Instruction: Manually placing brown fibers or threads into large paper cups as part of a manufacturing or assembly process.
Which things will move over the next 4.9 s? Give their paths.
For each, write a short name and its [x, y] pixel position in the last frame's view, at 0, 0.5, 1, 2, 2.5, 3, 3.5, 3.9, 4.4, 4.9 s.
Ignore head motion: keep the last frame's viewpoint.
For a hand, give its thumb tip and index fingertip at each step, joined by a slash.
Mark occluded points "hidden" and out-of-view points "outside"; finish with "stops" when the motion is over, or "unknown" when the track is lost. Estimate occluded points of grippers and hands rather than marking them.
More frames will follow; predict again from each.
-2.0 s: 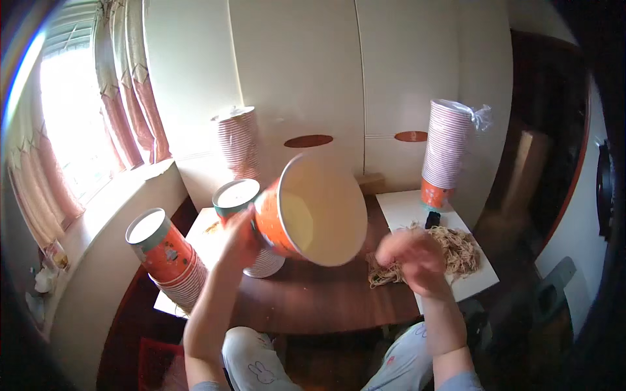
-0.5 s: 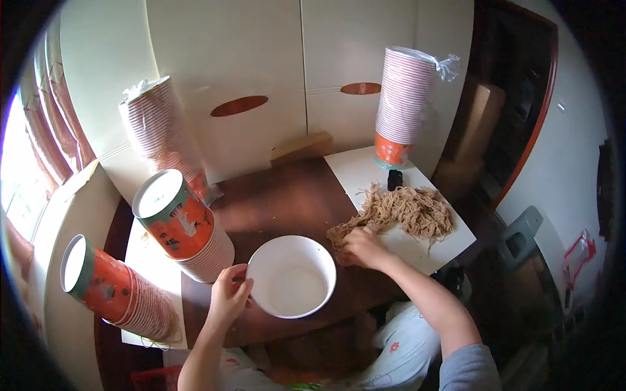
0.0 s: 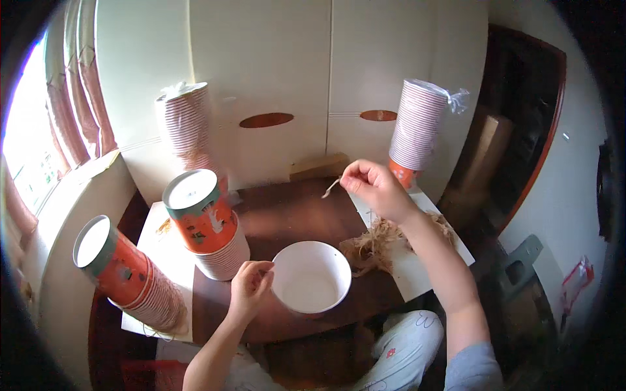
piece of brown twine: [335, 186] [289, 274] [286, 288] [279, 296] [275, 299] [269, 301] [268, 296] [286, 287] [277, 283] [279, 287]
left hand: [270, 273]/[270, 266] [277, 277]/[294, 276] [283, 292]/[279, 291] [262, 293]/[260, 290] [261, 302]/[263, 300] [264, 307]/[265, 303] [258, 302]/[257, 300] [234, 287]/[235, 288] [279, 293]/[277, 291] [273, 288]/[274, 289]
right hand: [341, 180]/[342, 183] [293, 264]/[296, 265] [292, 283]/[294, 276] [287, 291]/[280, 292] [281, 295]/[281, 294] [278, 297]/[278, 296] [282, 295]/[281, 291] [300, 293]/[300, 286] [282, 273]/[282, 272] [286, 290]/[283, 286]

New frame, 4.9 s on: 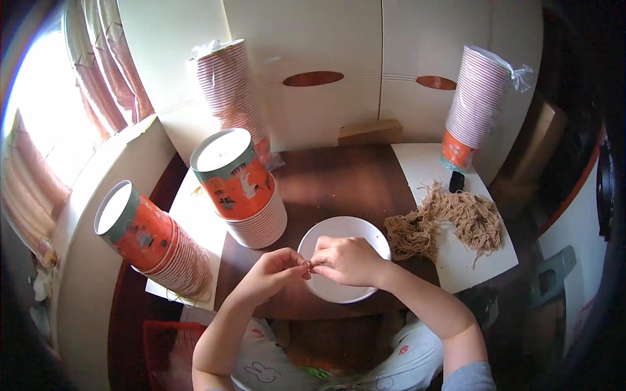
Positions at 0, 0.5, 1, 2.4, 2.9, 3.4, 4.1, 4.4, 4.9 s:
left hand: [303, 267]/[304, 267] [302, 278]/[299, 272] [296, 266]/[293, 262] [300, 278]/[302, 267] [299, 271]/[303, 274] [298, 268]/[302, 272] [298, 268]/[298, 272] [295, 266]/[298, 269] [301, 269]/[304, 272]
right hand: [317, 271]/[315, 265] [307, 288]/[310, 272] [306, 274]/[306, 263] [306, 271]/[312, 258] [308, 274]/[308, 267] [308, 278]/[310, 273] [311, 275]/[312, 273] stops

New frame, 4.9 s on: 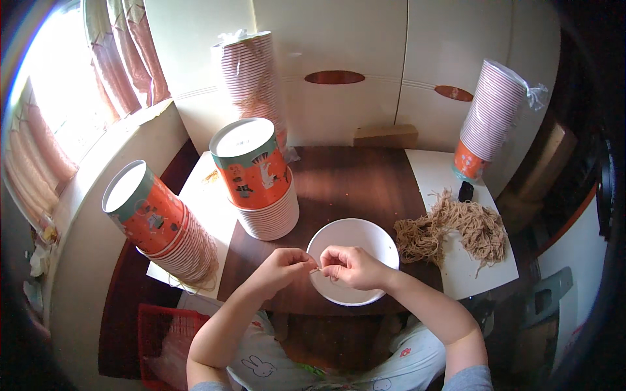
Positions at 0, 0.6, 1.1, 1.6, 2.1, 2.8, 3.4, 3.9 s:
large orange paper cup with white interior: [353, 262] [354, 256] [357, 257] [353, 259] [375, 260] [384, 266] stops
piece of brown twine: [317, 271] [318, 263] [335, 267] [342, 249] [435, 245] [359, 244] [349, 244] [364, 232]
left hand: [313, 263]/[315, 267] [313, 268]/[314, 257] [313, 267]/[312, 261] [307, 279]/[314, 270] [369, 334]/[388, 301] [352, 271]/[355, 270] [336, 252]/[340, 247] [351, 244]/[354, 229]
right hand: [324, 270]/[326, 271] [323, 267]/[324, 265] [324, 253]/[332, 245] [356, 229]/[356, 222] [487, 167]/[468, 144] [373, 220]/[359, 210] [345, 245]/[346, 233] [364, 233]/[367, 233]

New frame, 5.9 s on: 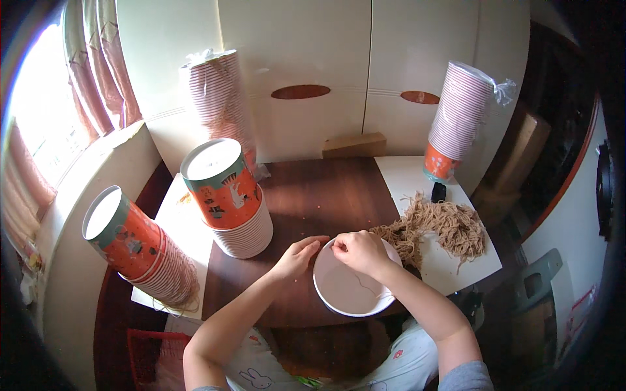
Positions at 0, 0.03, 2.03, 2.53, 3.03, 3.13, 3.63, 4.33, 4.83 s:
large orange paper cup with white interior: [357, 276] [357, 276] [359, 259] stops
piece of brown twine: [360, 282] [360, 282] [334, 254] [340, 261] [330, 274] stops
left hand: [321, 246]/[328, 239] [320, 243]/[328, 238] [338, 266]/[339, 264] [332, 264]/[333, 265] [326, 272]/[324, 269] [327, 270]/[324, 265] [326, 279]/[318, 273] [329, 274]/[330, 267] [333, 271]/[330, 267]
right hand: [335, 248]/[337, 247] [335, 247]/[337, 247] [338, 248]/[340, 238] [352, 259]/[353, 255] [335, 276]/[341, 267] [332, 275]/[337, 265] [335, 268]/[342, 256] stops

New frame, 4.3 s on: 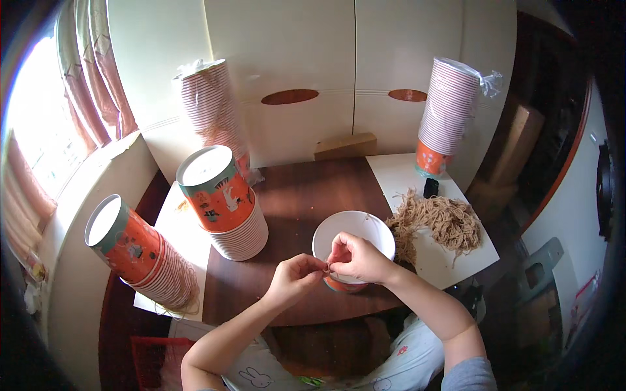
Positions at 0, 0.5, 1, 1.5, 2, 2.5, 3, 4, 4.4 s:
piece of brown twine: [329, 270] [326, 267] [327, 268] [323, 266] [321, 268] [322, 269] [319, 267] stops
left hand: [322, 272]/[323, 265] [326, 268]/[324, 265] [324, 270]/[328, 272] [311, 260]/[315, 262] [311, 267]/[318, 264] [315, 265]/[315, 265] [309, 267]/[308, 258] [307, 261]/[309, 256] [299, 256]/[301, 251]
right hand: [329, 266]/[334, 255] [327, 265]/[334, 255] [331, 274]/[329, 264] [328, 273]/[330, 258] [325, 261]/[329, 258] [325, 264]/[328, 263] stops

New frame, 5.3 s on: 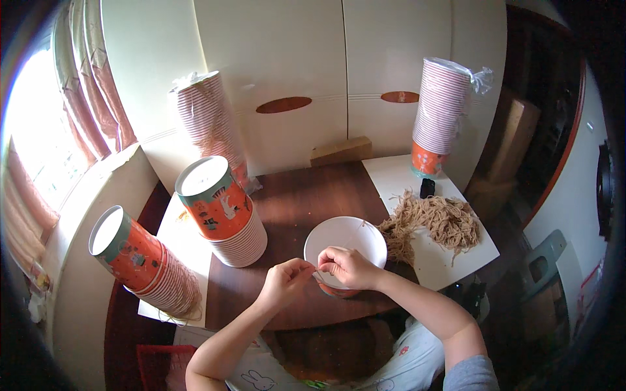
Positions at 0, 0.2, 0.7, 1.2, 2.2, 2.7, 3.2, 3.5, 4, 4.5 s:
large orange paper cup with white interior: [345, 257] [344, 258] [342, 261] [341, 263] [336, 260] [335, 260] [337, 260] [336, 260] [337, 269] [167, 179]
piece of brown twine: [318, 274] [319, 274] [314, 271] [342, 240] [338, 264] [334, 277] [322, 280] [311, 279] [314, 281] [148, 244]
left hand: [309, 270]/[312, 270] [309, 272]/[312, 269] [312, 273]/[307, 268] [313, 290]/[310, 285] [316, 292]/[320, 285] [319, 291]/[321, 283] [323, 289]/[319, 280] [320, 283]/[319, 273] [302, 251]/[290, 248] [130, 226]/[126, 228]
right hand: [320, 267]/[323, 264] [321, 265]/[324, 264] [317, 268]/[317, 260] [360, 207]/[369, 197] [349, 249]/[339, 231] [349, 262]/[356, 256] [317, 278]/[321, 281] [313, 281]/[317, 283] [315, 286]/[323, 283] [224, 340]/[212, 325]

